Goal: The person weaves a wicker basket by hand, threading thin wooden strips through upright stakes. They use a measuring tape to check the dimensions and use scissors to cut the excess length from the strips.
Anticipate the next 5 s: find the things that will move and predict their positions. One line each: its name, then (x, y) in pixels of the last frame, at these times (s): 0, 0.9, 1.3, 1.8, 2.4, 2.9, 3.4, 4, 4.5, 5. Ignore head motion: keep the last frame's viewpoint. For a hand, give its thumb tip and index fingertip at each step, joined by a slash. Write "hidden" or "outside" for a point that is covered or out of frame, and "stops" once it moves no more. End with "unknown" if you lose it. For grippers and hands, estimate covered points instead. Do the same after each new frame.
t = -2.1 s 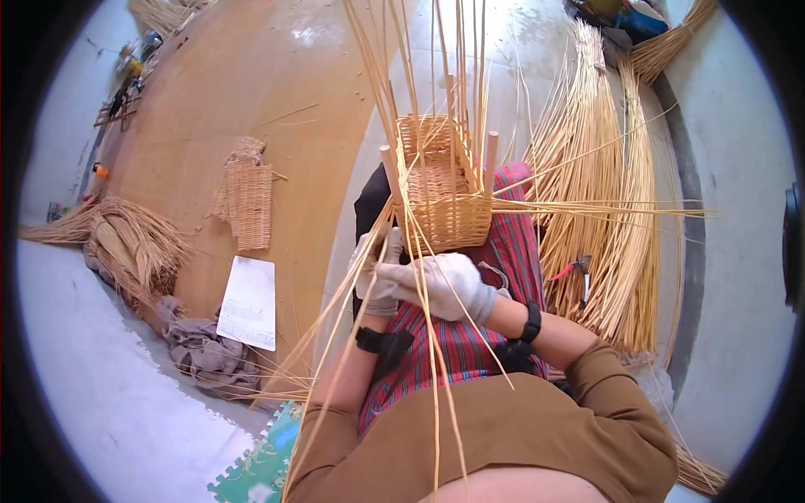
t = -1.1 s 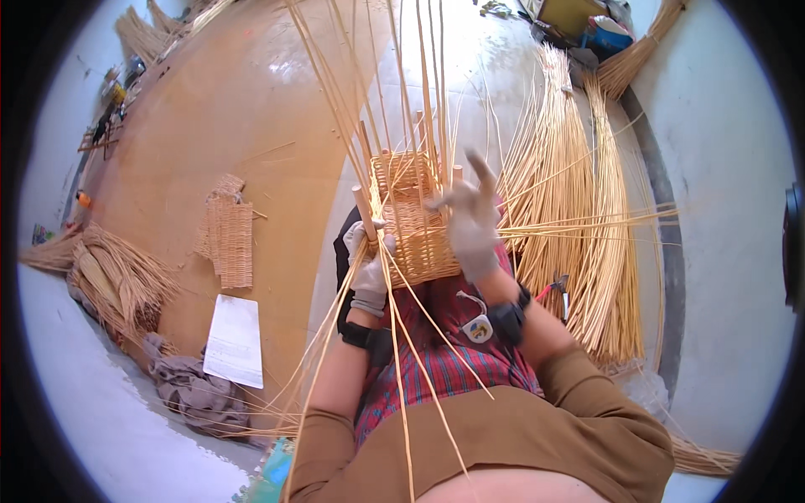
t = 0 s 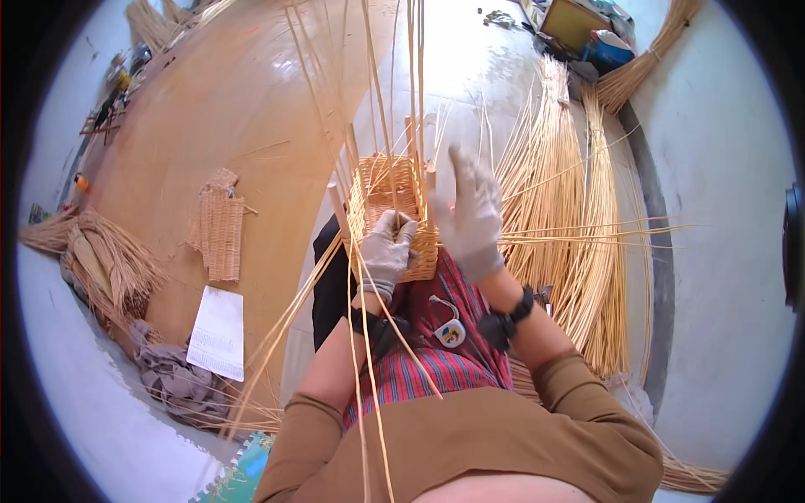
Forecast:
left hand: (417, 225)/(410, 224) (371, 281)/(372, 274) (394, 265)/(385, 220) (382, 278)/(375, 259) (357, 249)/(345, 228) (368, 230)/(359, 224) (413, 248)/(409, 211) (443, 244)/(429, 192) (403, 205)/(397, 184) (370, 274)/(365, 252)
right hand: (436, 191)/(455, 147) (442, 234)/(432, 232) (384, 161)/(384, 128) (417, 247)/(419, 205) (402, 293)/(393, 281) (379, 179)/(407, 127) (438, 164)/(438, 137) (429, 261)/(425, 230) (417, 219)/(433, 210) (412, 213)/(413, 188)

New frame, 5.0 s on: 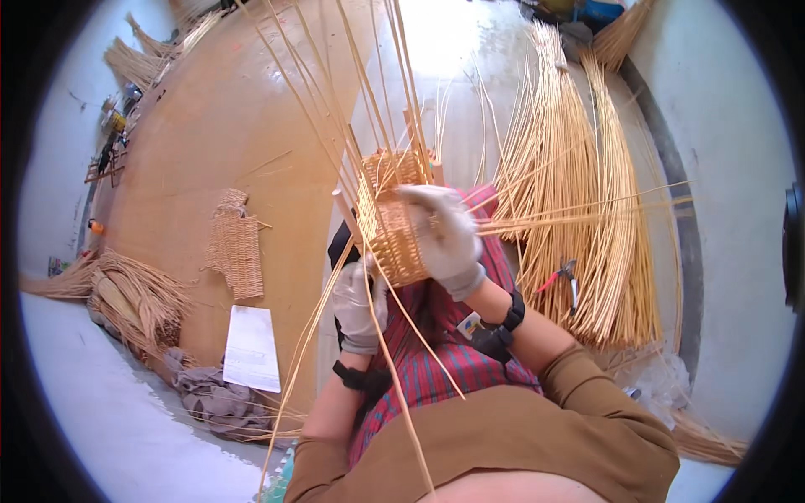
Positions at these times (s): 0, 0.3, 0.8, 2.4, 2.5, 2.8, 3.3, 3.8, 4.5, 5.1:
left hand: (384, 277)/(375, 256) (377, 268)/(356, 240) (379, 272)/(353, 247) (343, 292)/(345, 287) (312, 311)/(314, 305) (369, 303)/(367, 277) (389, 261)/(384, 223) (397, 260)/(393, 230) (361, 249)/(355, 230) (371, 236)/(363, 228)
right hand: (413, 213)/(409, 187) (338, 173)/(381, 177) (359, 214)/(358, 201) (503, 208)/(483, 215) (497, 208)/(477, 215) (500, 208)/(482, 211) (413, 176)/(409, 162) (497, 228)/(487, 210) (371, 323)/(362, 305) (405, 186)/(401, 149)

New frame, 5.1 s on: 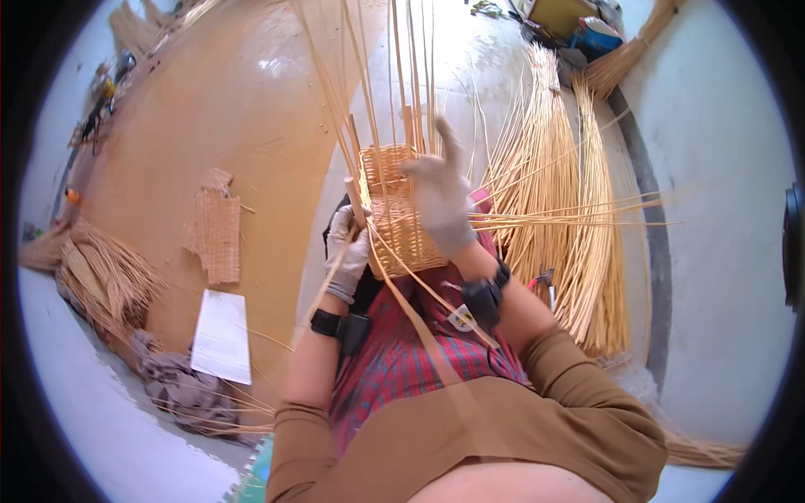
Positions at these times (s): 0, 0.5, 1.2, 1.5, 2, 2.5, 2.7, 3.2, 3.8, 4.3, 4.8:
left hand: (370, 224)/(363, 215) (420, 238)/(429, 199) (393, 231)/(381, 208) (405, 229)/(381, 219) (405, 216)/(372, 206) (376, 234)/(367, 220) (373, 241)/(365, 220) (385, 228)/(381, 215) (387, 227)/(372, 210) (378, 247)/(364, 231) (375, 247)/(360, 231)
right hand: (418, 176)/(420, 141) (448, 168)/(457, 124) (418, 238)/(413, 231) (453, 217)/(451, 209) (468, 209)/(469, 183) (373, 275)/(365, 250) (364, 273)/(356, 250) (430, 231)/(423, 225) (473, 228)/(468, 213) (429, 269)/(420, 259) (424, 291)/(418, 280)

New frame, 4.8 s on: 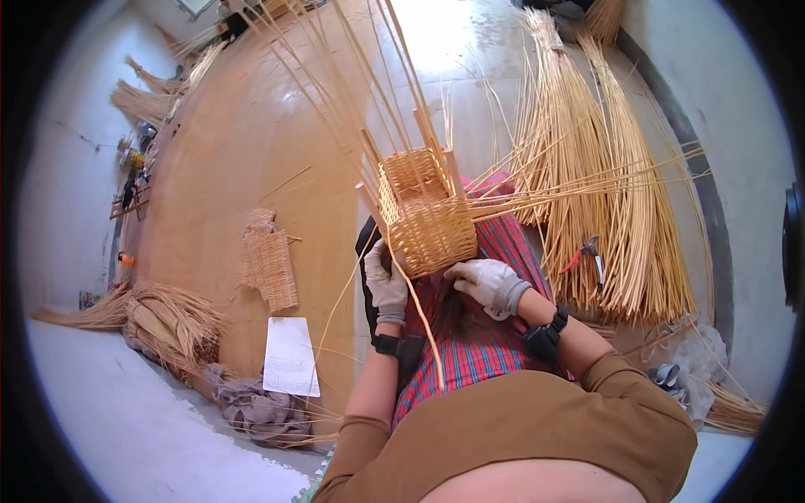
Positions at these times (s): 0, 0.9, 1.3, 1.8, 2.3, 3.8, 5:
rectangular wicker basket with upright stakes: (424, 214) (420, 206) (414, 199) (427, 211) (427, 219) (426, 203) (423, 208)
left hand: (402, 251)/(388, 238) (456, 238)/(438, 198) (426, 248)/(411, 244) (406, 242)/(400, 237) (397, 212)/(388, 203) (405, 231)/(375, 212) (400, 220)/(396, 209)
right hand: (456, 284)/(451, 274) (456, 204)/(458, 176) (415, 240)/(395, 205) (371, 302)/(365, 295) (335, 176)/(317, 174) (370, 292)/(337, 276) (433, 237)/(434, 191)

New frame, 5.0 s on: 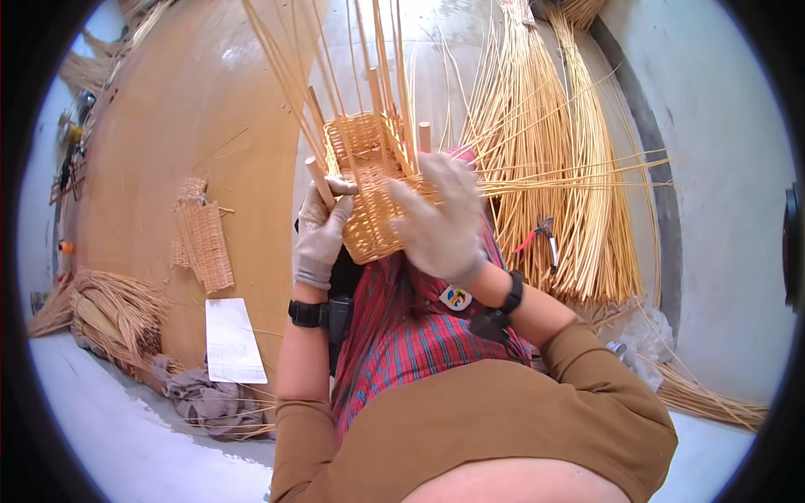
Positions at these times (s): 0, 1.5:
rectangular wicker basket with upright stakes: (375, 189) (382, 154)
left hand: (348, 201)/(344, 189) (489, 168)/(480, 183)
right hand: (390, 227)/(396, 175) (485, 22)/(464, 47)

